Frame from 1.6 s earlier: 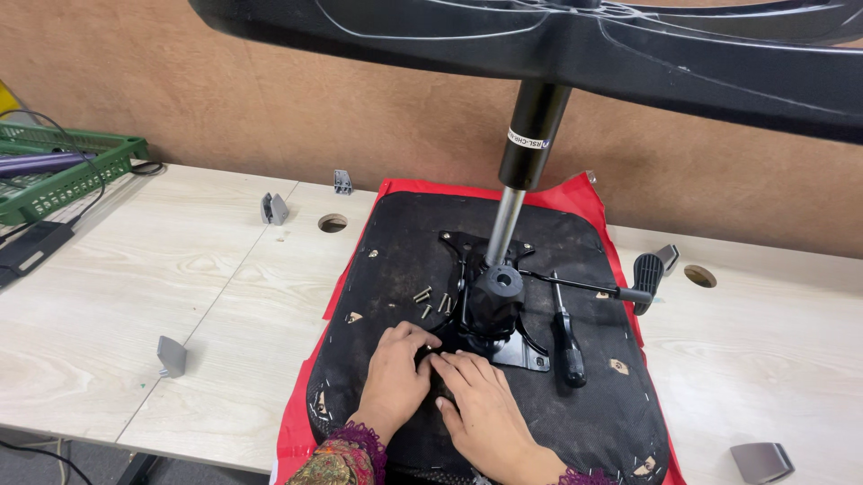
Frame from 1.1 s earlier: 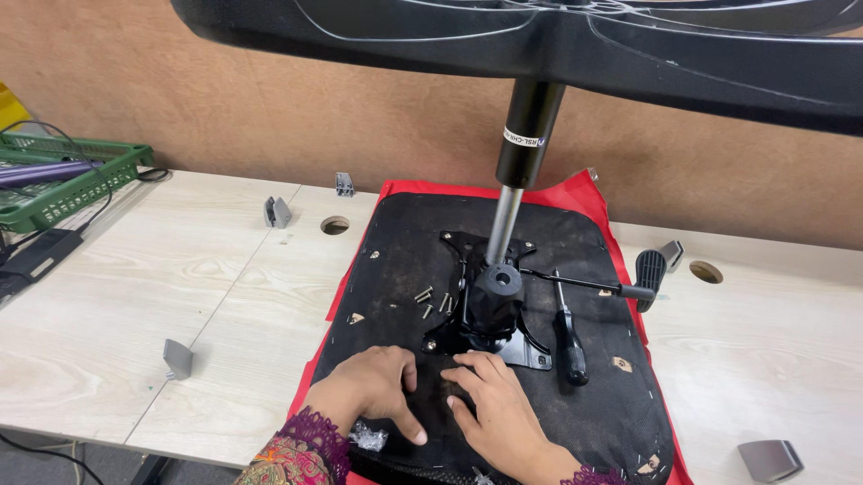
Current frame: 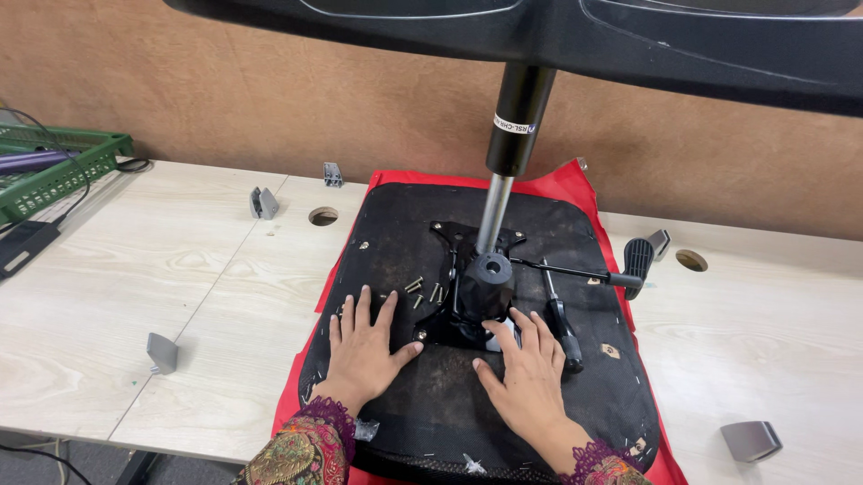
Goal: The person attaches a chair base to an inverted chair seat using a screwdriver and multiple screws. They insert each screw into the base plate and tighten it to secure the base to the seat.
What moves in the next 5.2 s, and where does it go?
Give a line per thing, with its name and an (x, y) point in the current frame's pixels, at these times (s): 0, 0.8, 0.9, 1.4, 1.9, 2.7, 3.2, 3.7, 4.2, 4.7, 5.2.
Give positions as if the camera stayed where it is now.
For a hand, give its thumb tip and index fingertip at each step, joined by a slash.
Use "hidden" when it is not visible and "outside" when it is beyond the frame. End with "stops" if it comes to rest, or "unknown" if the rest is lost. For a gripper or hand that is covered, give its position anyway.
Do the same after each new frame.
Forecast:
black-handled screwdriver: (557, 321) (557, 321) (557, 321) (557, 321) (557, 321) (568, 307) (565, 307) (579, 307) (618, 277) (602, 278) (609, 285)
silver screw: (434, 292) (434, 292) (434, 292) (434, 292) (433, 288) (432, 282) (436, 282) (453, 276) (503, 300) (539, 323) (530, 324)
left hand: (419, 345)/(392, 290) (441, 359)/(408, 309) (439, 357)/(409, 312) (422, 305)/(429, 280) (433, 304)/(443, 283) (426, 296)/(421, 285) (428, 292)/(420, 290) (444, 289)/(441, 273) (493, 313)/(491, 302) (533, 333)/(533, 319) (527, 323)/(528, 313)
right hand: (478, 366)/(487, 319) (469, 375)/(486, 327) (469, 379)/(485, 331) (471, 394)/(476, 367) (483, 384)/(484, 367) (559, 341)/(570, 322) (559, 342)/(578, 317) (577, 331)/(602, 317) (622, 270)/(657, 257) (603, 268)/(634, 246) (608, 276)/(640, 254)

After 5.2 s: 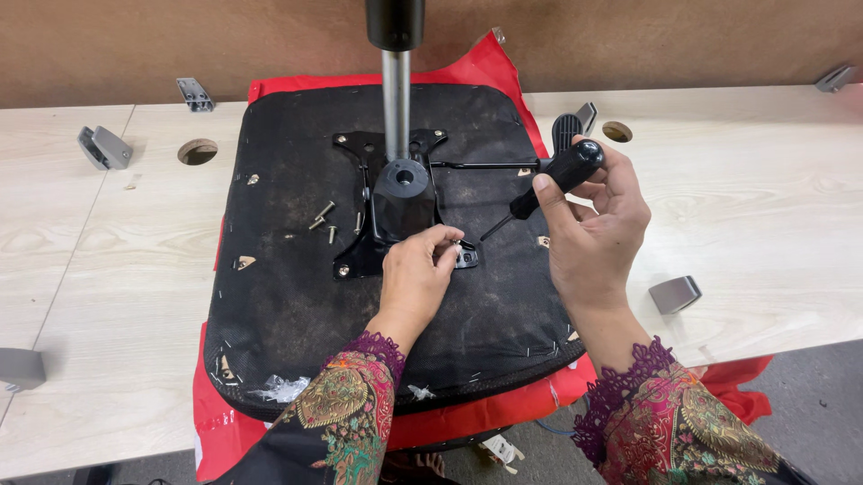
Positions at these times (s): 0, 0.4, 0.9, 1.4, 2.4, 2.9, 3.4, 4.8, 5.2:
black-handled screwdriver: (539, 193) (543, 192) (532, 181) (520, 184) (481, 179) (469, 179) (497, 186) (484, 183) (473, 177)
left hand: (458, 246)/(458, 234) (463, 249)/(466, 238) (464, 255)/(462, 245) (463, 259)/(462, 251) stops
right hand: (539, 179)/(572, 146) (541, 179)/(574, 145) (531, 168)/(582, 108) (516, 168)/(555, 105) (466, 173)/(489, 91) (469, 150)/(470, 91) (481, 148)/(502, 104) (462, 143)/(482, 103) (471, 139)/(467, 94)

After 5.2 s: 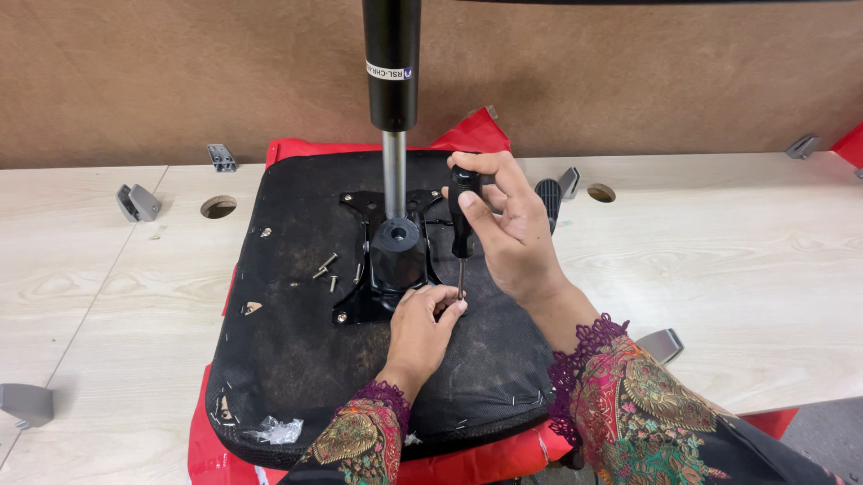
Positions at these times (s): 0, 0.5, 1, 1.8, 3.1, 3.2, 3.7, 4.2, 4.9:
black-handled screwdriver: (462, 229) (464, 233) (462, 232) (463, 228) (468, 236) (470, 233) (467, 231) (476, 230) (480, 231)
right hand: (461, 197)/(457, 161) (443, 201)/(456, 167) (453, 205)/(455, 163) (459, 203)/(456, 162) (446, 216)/(471, 164) (449, 211)/(468, 160) (448, 201)/(465, 164) (470, 190)/(480, 163) (463, 196)/(484, 162)

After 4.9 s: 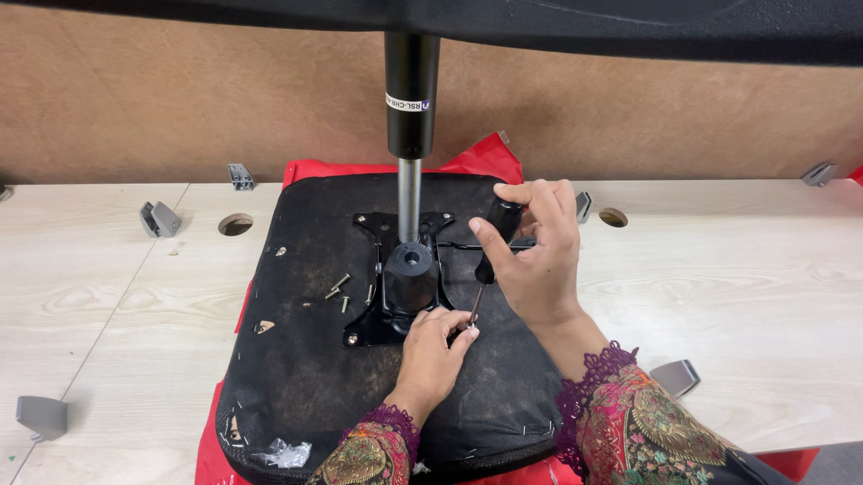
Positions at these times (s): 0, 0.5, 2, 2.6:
right hand: (475, 223)/(496, 191) (476, 227)/(483, 194) stops

